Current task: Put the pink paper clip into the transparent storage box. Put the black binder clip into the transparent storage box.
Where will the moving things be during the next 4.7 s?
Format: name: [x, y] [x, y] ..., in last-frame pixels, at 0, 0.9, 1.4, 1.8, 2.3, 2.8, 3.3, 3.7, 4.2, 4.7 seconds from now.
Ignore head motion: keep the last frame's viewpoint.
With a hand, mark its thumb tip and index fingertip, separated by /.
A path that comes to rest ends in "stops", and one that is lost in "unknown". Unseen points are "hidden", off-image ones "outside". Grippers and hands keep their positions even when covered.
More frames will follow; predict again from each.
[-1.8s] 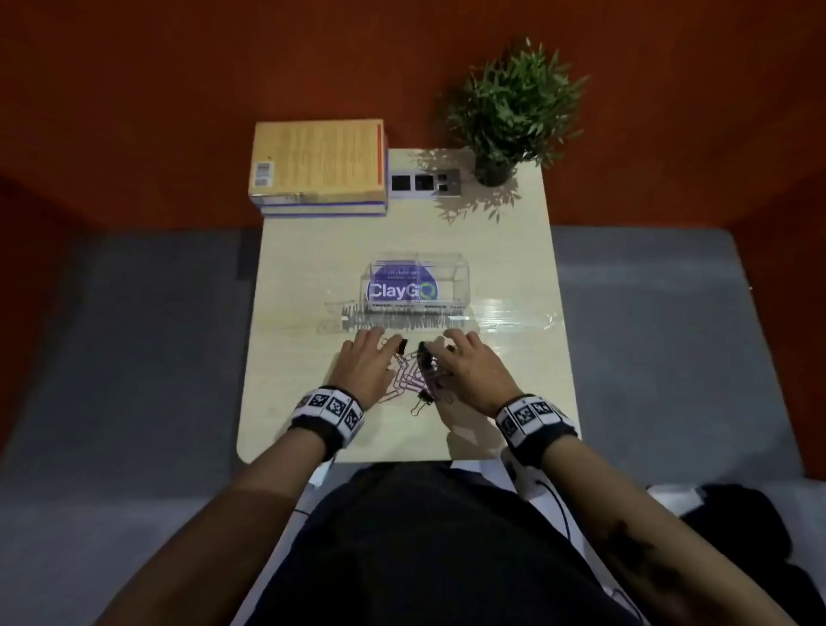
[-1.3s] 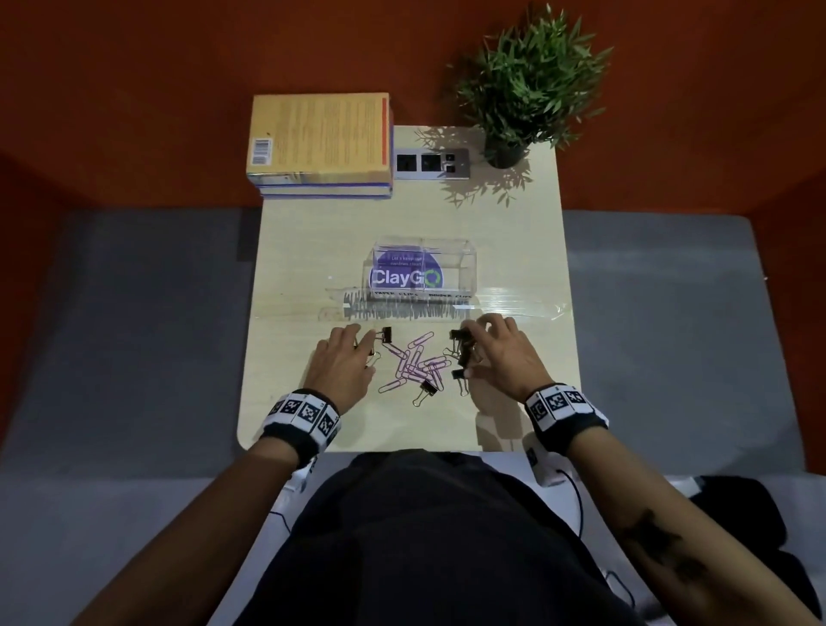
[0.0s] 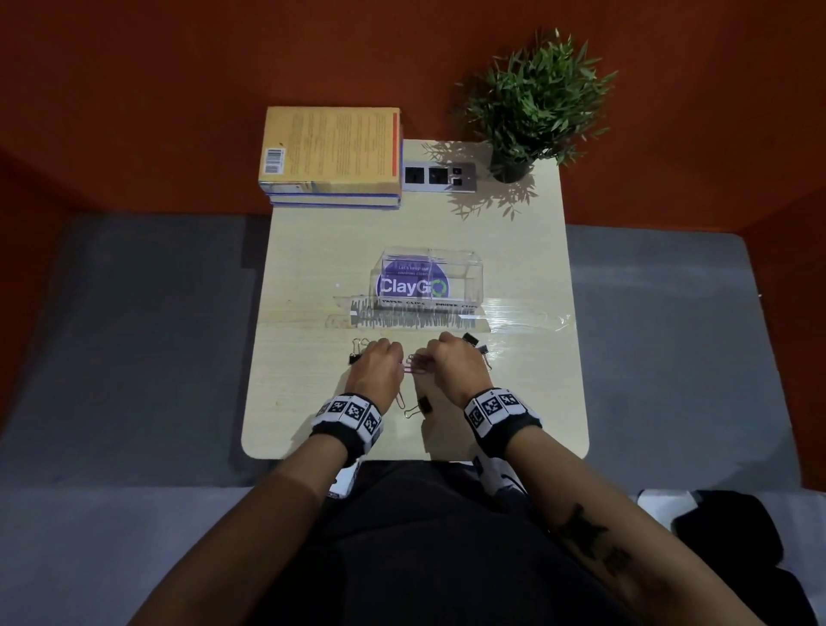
pink paper clips: [401, 365] [394, 257] [397, 273] [399, 285] stops
pink paper clips: [414, 365] [414, 258] [420, 290] [409, 287] stops
pink paper clips: [400, 400] [400, 400] [400, 400] [405, 391] [400, 345] [395, 298] [399, 294] stops
pink paper clip: [421, 357] [421, 357] [421, 357] [421, 357] [412, 357] [438, 307] [411, 274] [416, 290] stops
black binder clip: [383, 346] [383, 346] [383, 346] [383, 346] [383, 346] [383, 346] [383, 346] [383, 346] [419, 349] [446, 334]
black binder clip: [470, 339] [470, 339] [470, 339] [470, 339] [470, 339] [470, 339] [467, 339] [466, 339] [450, 342] [497, 334]
black binder clip: hidden hidden hidden [462, 351] hidden hidden hidden [463, 353] [442, 351] [468, 343]
black binder clip: hidden hidden hidden hidden [369, 355] [369, 355] [369, 355] [369, 356] [408, 355] [413, 344]
black binder clip: [355, 358] [355, 358] [355, 358] [355, 358] [355, 358] [355, 358] [355, 358] [359, 358] [382, 345] [406, 332]
left hand: [395, 365]/[395, 365] [387, 264]/[394, 263] [391, 391]/[398, 369] [390, 394]/[396, 375] [396, 395]/[392, 394] [397, 296]/[391, 302] [366, 291]/[368, 296] [381, 378]/[362, 334] [407, 367]/[402, 347] [399, 355]/[396, 350]
right hand: [436, 363]/[432, 358] [422, 266]/[418, 266] [429, 294]/[424, 304] [438, 397]/[440, 392] [419, 361]/[410, 360] [440, 309]/[437, 309] [411, 279]/[414, 280] [467, 351]/[481, 339] [440, 357]/[451, 341] [481, 345]/[483, 338]

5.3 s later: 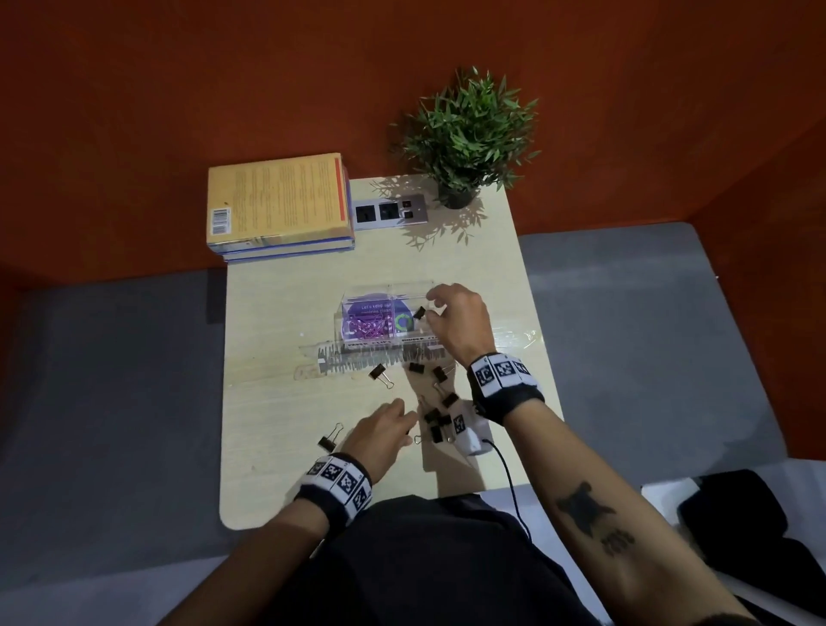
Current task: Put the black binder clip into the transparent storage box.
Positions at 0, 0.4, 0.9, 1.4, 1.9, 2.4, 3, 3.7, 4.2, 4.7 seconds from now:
black binder clip: [416, 368] [416, 368] [416, 368] [413, 365] hidden hidden [405, 400] stops
black binder clip: [436, 434] [436, 434] [436, 434] [436, 434] [436, 434] [436, 434] [436, 434] [459, 436] [467, 414] [476, 392]
black binder clip: [440, 374] [439, 376] [446, 383] [459, 380] [471, 378] [482, 376] [470, 305] [418, 326] stops
black binder clip: [377, 372] [376, 376] [375, 382] hidden hidden hidden hidden [369, 399] [378, 401] [366, 394]
black binder clip: [399, 347] [416, 326] stops
black binder clip: [432, 417] [432, 417] [432, 417] [432, 417] [440, 416] [428, 367] [414, 309] [411, 319] stops
left hand: [406, 443]/[408, 427] [428, 328]/[421, 324] [387, 402]/[387, 375] [406, 390]/[422, 365] [427, 419]/[437, 405] [399, 401]/[407, 401] [428, 315]/[429, 314] [362, 435]/[362, 396] [375, 412]/[374, 399] [379, 405]/[372, 402]
right hand: [432, 314]/[430, 301] [442, 394]/[441, 381] [438, 393]/[441, 383] [447, 437]/[446, 407] [471, 412]/[478, 404] [482, 385]/[483, 384] [461, 309]/[455, 313] [439, 462]/[454, 404] [453, 423]/[453, 415] [473, 385]/[479, 381]

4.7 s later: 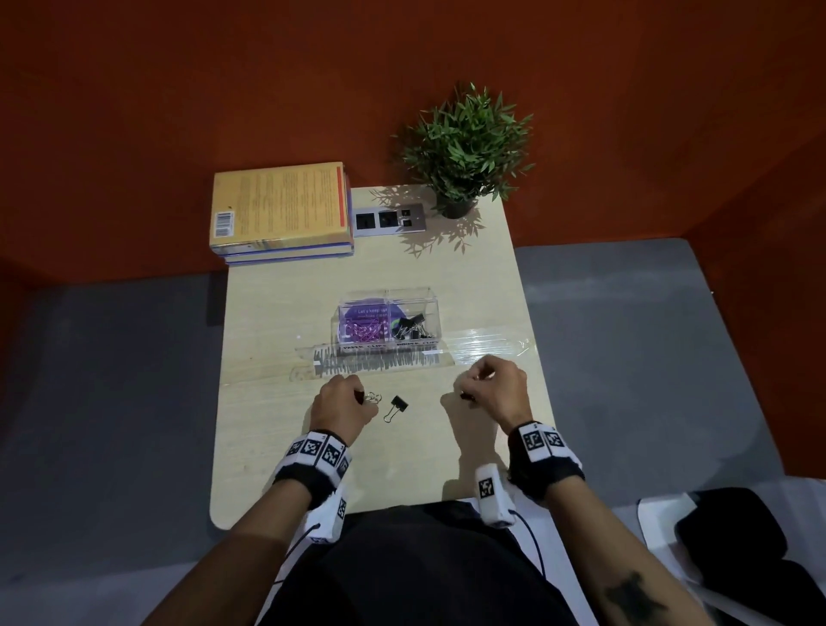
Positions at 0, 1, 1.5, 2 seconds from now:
black binder clip: [399, 404] [398, 405] [401, 419] [417, 316]
black binder clip: [467, 395] [452, 354] [444, 331] hidden
left hand: [372, 408]/[365, 404] [407, 418]/[396, 390] [402, 422]/[400, 414] [426, 320]/[418, 307]
right hand: [466, 389]/[471, 386] [418, 404]/[415, 393] [432, 343]/[439, 330] [454, 364]/[453, 358]

